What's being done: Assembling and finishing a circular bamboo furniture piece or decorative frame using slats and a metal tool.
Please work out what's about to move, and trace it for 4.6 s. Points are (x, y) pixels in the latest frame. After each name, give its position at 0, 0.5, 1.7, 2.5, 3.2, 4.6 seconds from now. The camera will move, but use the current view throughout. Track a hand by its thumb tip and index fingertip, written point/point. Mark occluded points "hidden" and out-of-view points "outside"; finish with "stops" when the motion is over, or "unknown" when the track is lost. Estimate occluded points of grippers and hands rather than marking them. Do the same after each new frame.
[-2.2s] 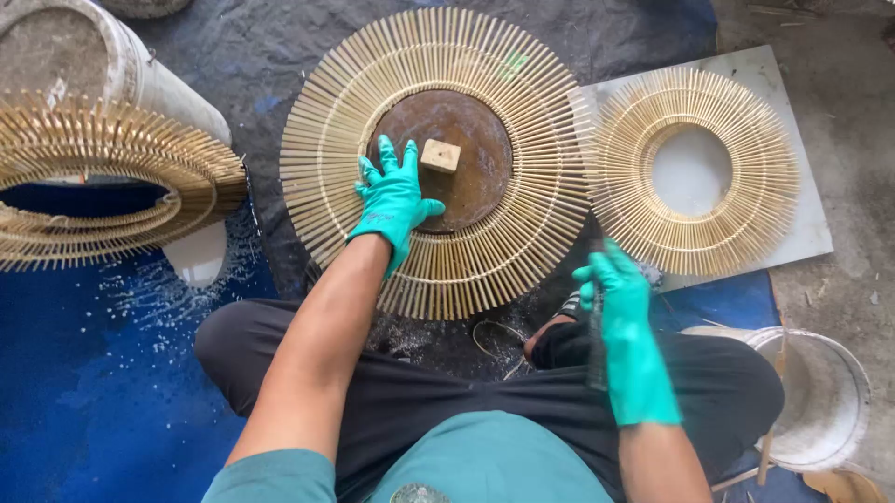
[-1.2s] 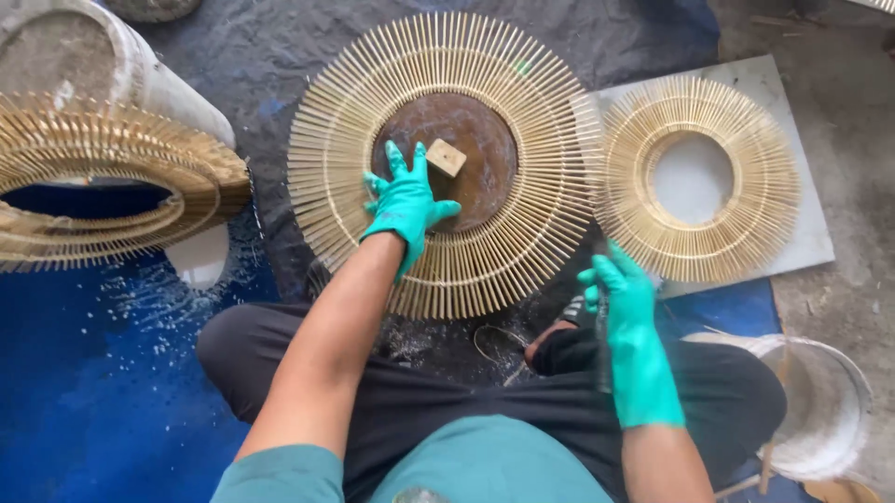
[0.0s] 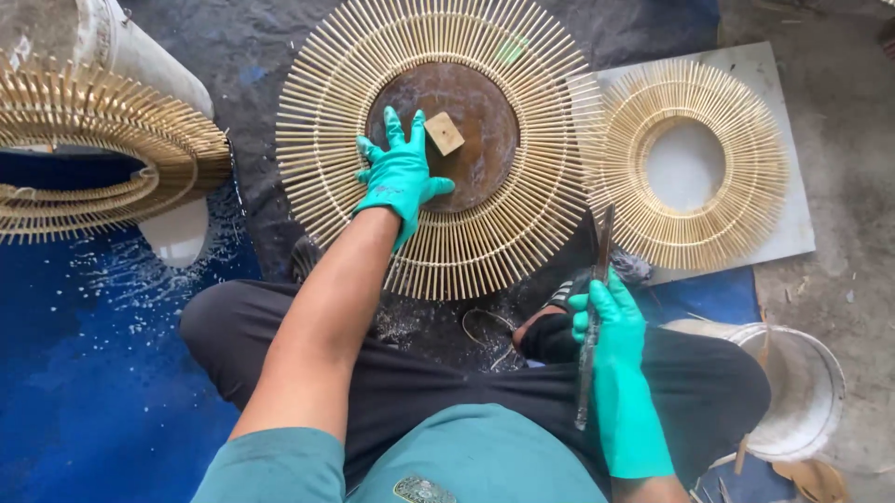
round bamboo slat frame: (441, 140) (441, 145) (453, 152) (461, 153) (459, 160) (455, 163)
long flat metal tool: (594, 316) (589, 319) (609, 295) (622, 290) (601, 305) (602, 295)
round wooden turntable with square block: (443, 137) (445, 142) (453, 151) (458, 151) (459, 157) (453, 156)
left hand: (451, 190)/(417, 109) (448, 196)/(423, 113) (450, 199)/(439, 116) (470, 198)/(444, 123) (474, 199)/(439, 127) (469, 204)/(422, 143)
right hand: (596, 287)/(596, 275) (598, 269)/(605, 253) (613, 264)/(629, 246) (627, 265)/(636, 249) (600, 275)/(608, 257) (608, 266)/(625, 247)

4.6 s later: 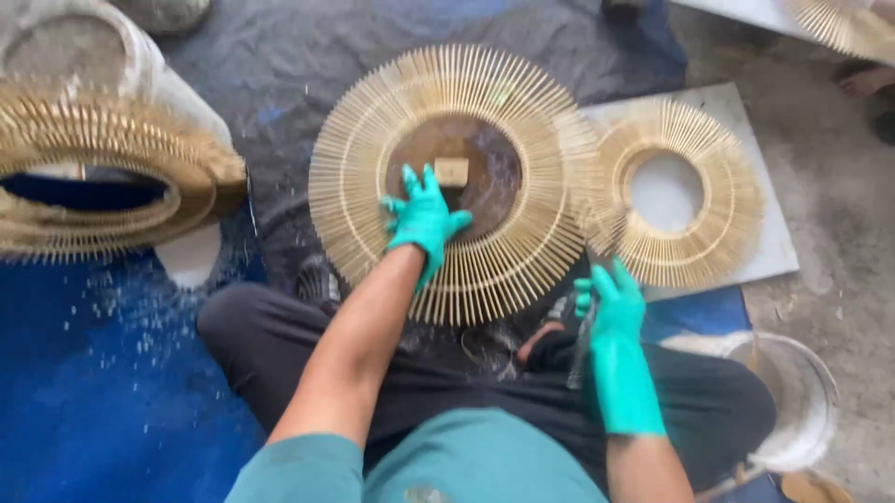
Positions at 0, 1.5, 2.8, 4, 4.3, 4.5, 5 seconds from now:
right hand: (597, 272)/(613, 256) (593, 273)/(592, 258) (587, 279)/(589, 266) (584, 279)/(584, 265) (594, 274)/(599, 260) (593, 276)/(597, 261) (592, 269)/(593, 254)

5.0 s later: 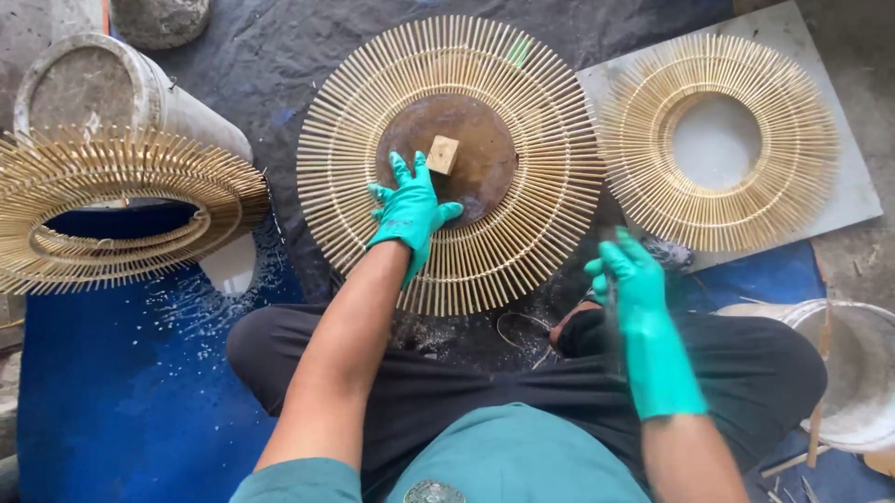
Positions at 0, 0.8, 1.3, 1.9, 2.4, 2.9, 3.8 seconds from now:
round bamboo slat frame: (449, 163) (449, 162) (448, 164) (448, 165) (468, 166) (436, 170) (429, 160)
long flat metal tool: (614, 296) (618, 290) (611, 292) (608, 278) (662, 227) (517, 76) (587, 44)
round wooden turntable with square block: (445, 158) (445, 158) (445, 159) (445, 158) (466, 171) stops
left hand: (460, 212)/(416, 151) (453, 214)/(419, 145) (447, 208)/(418, 153) (446, 214)/(426, 161) (371, 222)/(333, 223) (371, 241)/(369, 228) (364, 250)/(371, 231)
right hand: (605, 247)/(608, 230) (612, 251)/(614, 236) (603, 251)/(608, 234) (599, 243)/(602, 225) (643, 225)/(651, 205) (531, 18)/(535, 5) (513, 103)/(525, 71)

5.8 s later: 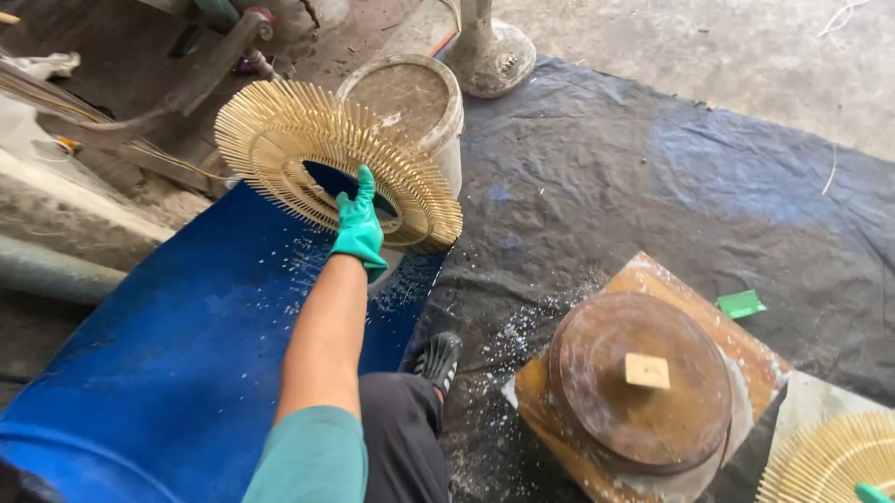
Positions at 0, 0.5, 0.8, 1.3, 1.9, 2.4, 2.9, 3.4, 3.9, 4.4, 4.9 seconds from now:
round bamboo slat frame: (329, 175) (325, 176) (256, 200) (580, 239) (717, 462) (690, 414) (664, 397) (663, 399) (628, 371) (667, 409) (661, 380)
left hand: (368, 173)/(343, 190) (321, 157)/(347, 160) (234, 165)/(247, 160) (611, 418)/(598, 321) outside/(708, 502) (582, 379)/(581, 371) (569, 375)/(582, 368) (573, 389)/(581, 384) (554, 382)/(532, 366) (574, 425)/(570, 427) (521, 310)/(495, 289)

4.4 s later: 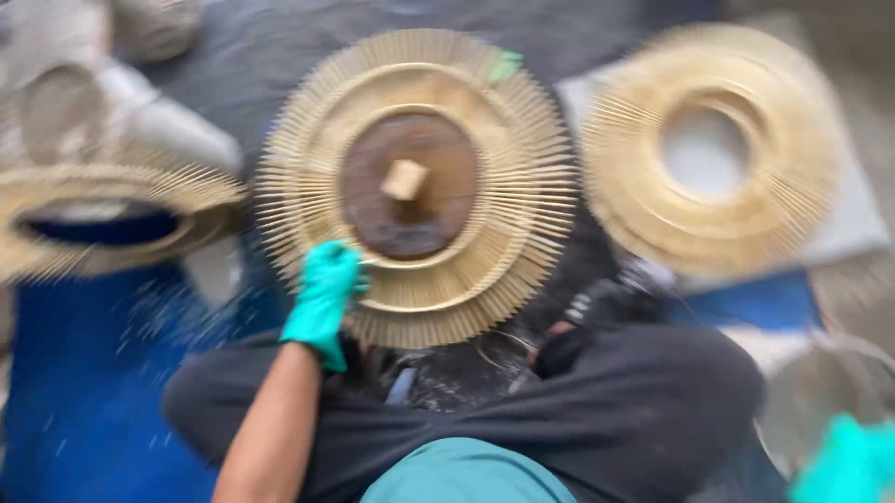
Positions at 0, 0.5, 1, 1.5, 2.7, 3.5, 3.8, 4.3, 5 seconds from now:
round bamboo slat frame: (414, 186) (442, 168) (393, 167) (379, 208) (402, 218) (399, 183) (401, 174) (369, 162) (393, 166)
left hand: (358, 253)/(352, 258) (262, 201)/(233, 201) (261, 231)/(272, 243) (359, 122)/(348, 107) (362, 105)/(357, 108) (263, 179)/(275, 195) (268, 179)/(281, 194) (317, 192)/(298, 182) (463, 208)/(461, 212)
right hand: (760, 316)/(765, 323) (666, 171)/(670, 179) (546, 137)/(554, 145) (509, 121)/(523, 104) (387, 100)/(410, 88) (538, 145)/(568, 148) (526, 117)/(555, 117) (527, 121)/(552, 106) (782, 378)/(831, 394)

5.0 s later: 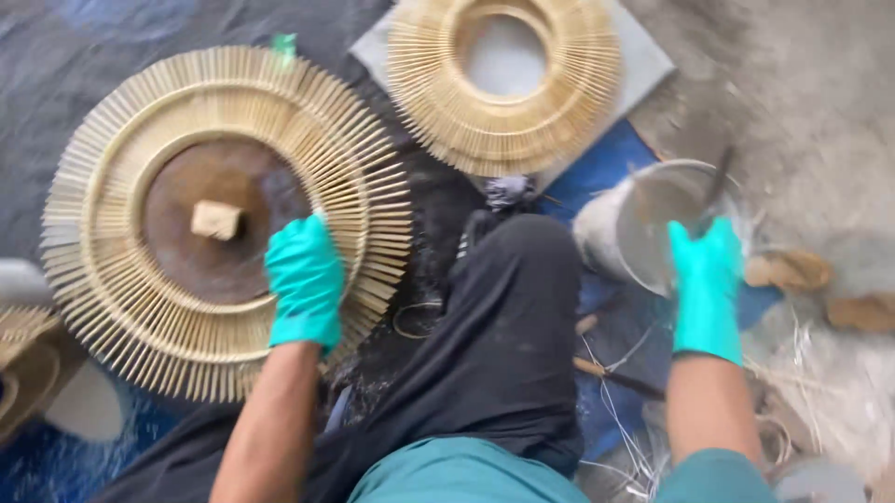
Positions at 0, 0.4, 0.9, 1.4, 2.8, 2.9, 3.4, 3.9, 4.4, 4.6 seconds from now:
round bamboo slat frame: (224, 224) (240, 235) (244, 232) (233, 241) (218, 236) stops
long flat metal tool: (706, 224) (716, 234) (709, 224) (682, 163) (428, 142) (412, 153) (413, 152) (438, 372) (420, 358) (418, 343)
round wooden turntable with square block: (221, 221) (226, 234) (238, 229) (228, 230) stops
thin bamboo stick: (649, 231) (649, 231) (649, 231) (663, 161) (437, 169) (428, 177) (417, 173) (405, 282) (392, 325) (392, 316)
left hand: (319, 228)/(321, 233) (304, 260)/(252, 235) (321, 260)/(216, 243) (273, 253)/(197, 234) (271, 281)/(172, 239) (273, 282)/(172, 236) (273, 278)/(174, 234) (275, 266)/(180, 240) (272, 272)/(179, 242) (269, 273)/(179, 241)
right hand: (672, 228)/(713, 221) (699, 244)/(699, 243) (685, 229)/(694, 233) (658, 196)/(673, 199) (416, 172)/(435, 164) (402, 182)/(418, 171) (402, 171)/(417, 171) (396, 306)/(405, 268) (382, 316)/(383, 297) (388, 310)/(386, 298)

